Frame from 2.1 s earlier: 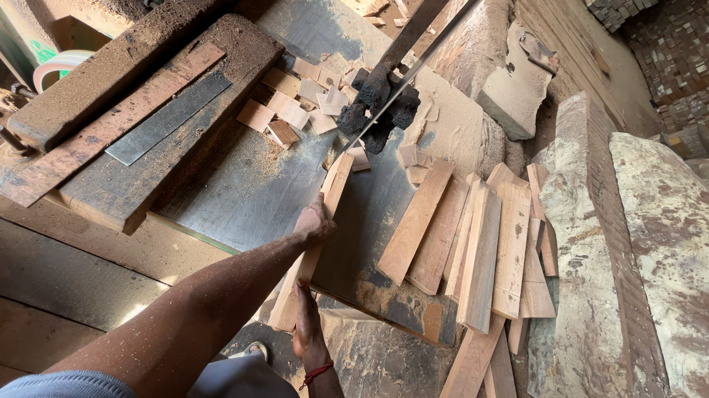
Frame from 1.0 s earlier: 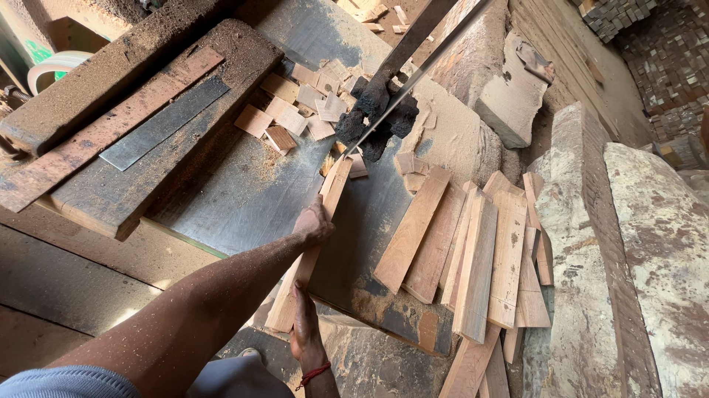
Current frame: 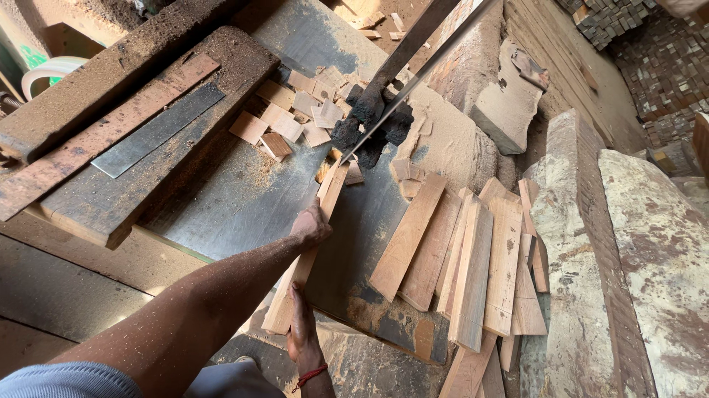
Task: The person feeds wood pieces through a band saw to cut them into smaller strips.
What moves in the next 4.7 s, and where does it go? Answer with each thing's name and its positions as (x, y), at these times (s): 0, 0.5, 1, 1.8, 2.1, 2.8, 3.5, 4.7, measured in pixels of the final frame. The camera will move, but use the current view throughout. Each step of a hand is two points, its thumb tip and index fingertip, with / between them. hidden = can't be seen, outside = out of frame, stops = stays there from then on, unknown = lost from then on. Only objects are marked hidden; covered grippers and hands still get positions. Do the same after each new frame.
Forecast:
light wooden plank with notched end: (306, 248) (304, 248) (303, 249) (304, 245) (304, 243) (305, 240) (304, 239) (297, 278)
left hand: (326, 228)/(313, 197) (323, 228)/(310, 198) (324, 229)/(311, 197) (324, 224)/(312, 195) (326, 223)/(313, 192) (327, 219)/(314, 192) (326, 217)/(315, 192) (319, 256)/(304, 228)
right hand: (298, 290)/(297, 288) (296, 296)/(293, 291) (296, 292)/(293, 289) (297, 285)/(295, 282) (297, 283)/(294, 280) (298, 279)/(295, 277) (299, 277)/(296, 273) (290, 327)/(285, 319)

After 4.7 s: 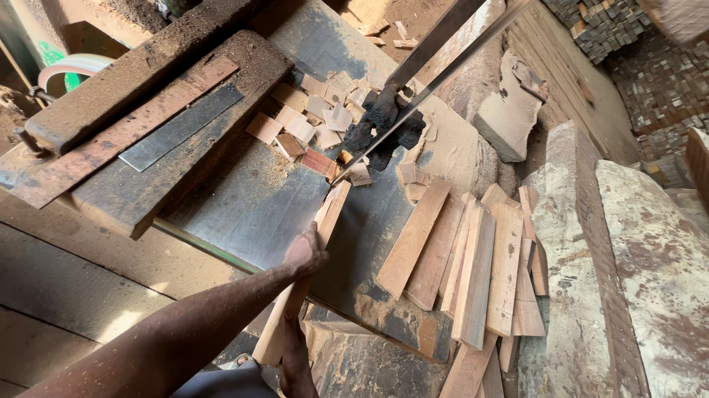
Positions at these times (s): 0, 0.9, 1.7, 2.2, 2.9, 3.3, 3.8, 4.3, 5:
light wooden plank with notched end: (301, 272) (297, 290) (297, 283) (296, 268) (301, 252) (300, 252) stops
left hand: (323, 252)/(309, 224) (312, 270)/(305, 252) (317, 266)/(306, 229) (318, 255)/(305, 219) (319, 240)/(312, 208) (319, 236)/(311, 205) (323, 236)/(311, 203) stops
right hand: (294, 319)/(288, 312) (299, 339)/(272, 336) (298, 333)/(269, 327) (286, 318)/(274, 308) (293, 304)/(288, 295) (294, 302)/(293, 292) (296, 299)/(294, 291) (298, 295)/(296, 288) (299, 294)/(295, 288)

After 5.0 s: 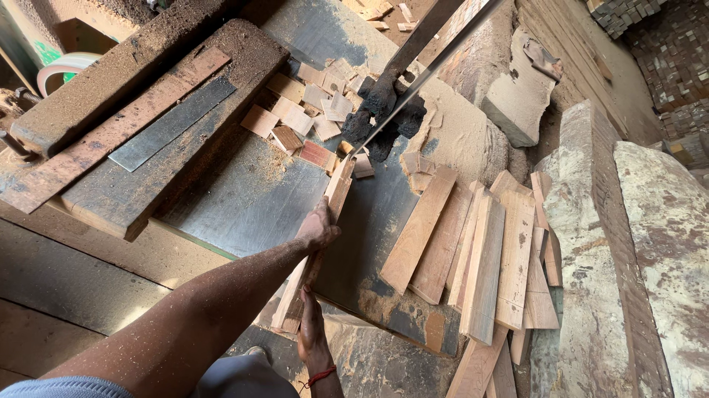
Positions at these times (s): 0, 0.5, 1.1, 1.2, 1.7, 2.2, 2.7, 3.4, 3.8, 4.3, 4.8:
light wooden plank with notched end: (312, 245) (313, 244) (313, 241) (313, 241) (312, 241) (310, 245) (311, 241) (311, 236) (313, 234) stops
left hand: (336, 230)/(322, 195) (335, 229)/(324, 198) (336, 225)/(330, 212) (336, 225)/(330, 213) (334, 222)/(329, 210) (332, 228)/(326, 215) (333, 224)/(327, 214) (334, 220)/(329, 209) (335, 218)/(330, 208) stops
right hand: (311, 294)/(307, 287) (311, 293)/(306, 285) (310, 290)/(305, 284) (309, 289)/(305, 283) (310, 284)/(304, 278) (304, 293)/(301, 285) (304, 287)/(303, 281) (307, 282)/(304, 275) (309, 278)/(305, 270) (309, 274)/(304, 267) (309, 269)/(306, 264)

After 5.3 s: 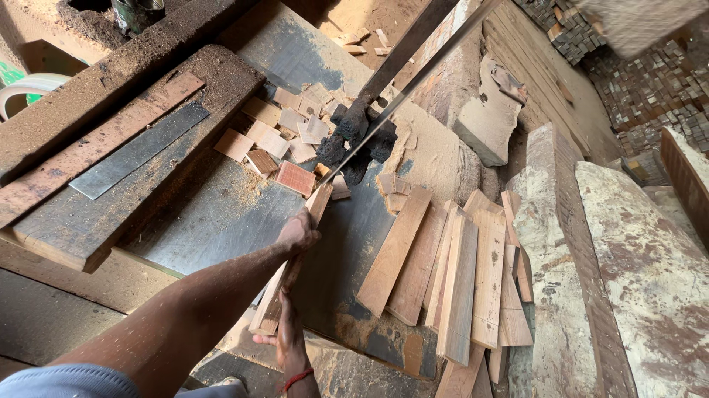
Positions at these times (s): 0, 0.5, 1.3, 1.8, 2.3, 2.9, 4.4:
light wooden plank with notched end: (290, 258) (280, 294) (278, 273) (276, 270) (275, 266) (274, 267) (283, 249)
left hand: (316, 234)/(307, 222) (303, 274)/(286, 240) (302, 251)/(296, 239) (297, 253)/(292, 232) (298, 249)/(294, 237) (298, 248)/(294, 237) (307, 233)/(300, 220)
right hand: (287, 296)/(284, 291) (272, 340)/(260, 333) (266, 324)/(258, 318) (265, 320)/(259, 315) (264, 316)/(260, 310) (265, 315)/(261, 308) (274, 295)/(268, 287)

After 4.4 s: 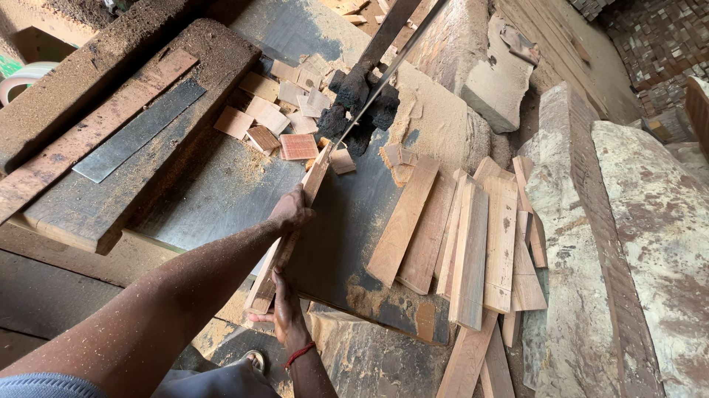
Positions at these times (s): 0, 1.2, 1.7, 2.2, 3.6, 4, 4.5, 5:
light wooden plank with notched end: (288, 230) (284, 244) (253, 275) (254, 259) (287, 229) stops
left hand: (311, 213)/(304, 201) (306, 224)/(300, 211) (280, 260)/(254, 222) (276, 264)/(243, 229) (299, 235)/(285, 196) stops
right hand: (280, 274)/(276, 267) (278, 291)/(273, 286) (249, 340)/(276, 323) (234, 350)/(257, 329) (247, 304)/(292, 266) stops

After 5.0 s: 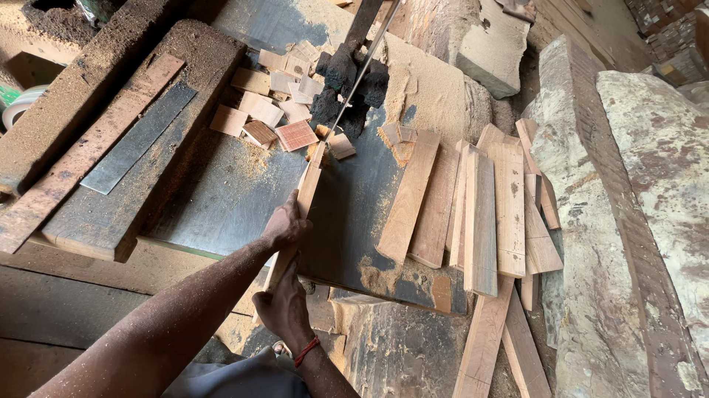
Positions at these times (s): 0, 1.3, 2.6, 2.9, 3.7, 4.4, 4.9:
left hand: (305, 225)/(290, 190) (305, 225)/(288, 188) (306, 217)/(290, 183) (307, 214)/(290, 180) (310, 209)/(294, 176) stops
right hand: (261, 294)/(300, 254) (255, 296)/(298, 256) (258, 283)/(300, 245) (259, 281)/(299, 244) (261, 269)/(299, 235) (267, 263)/(302, 227) (265, 264)/(300, 230)

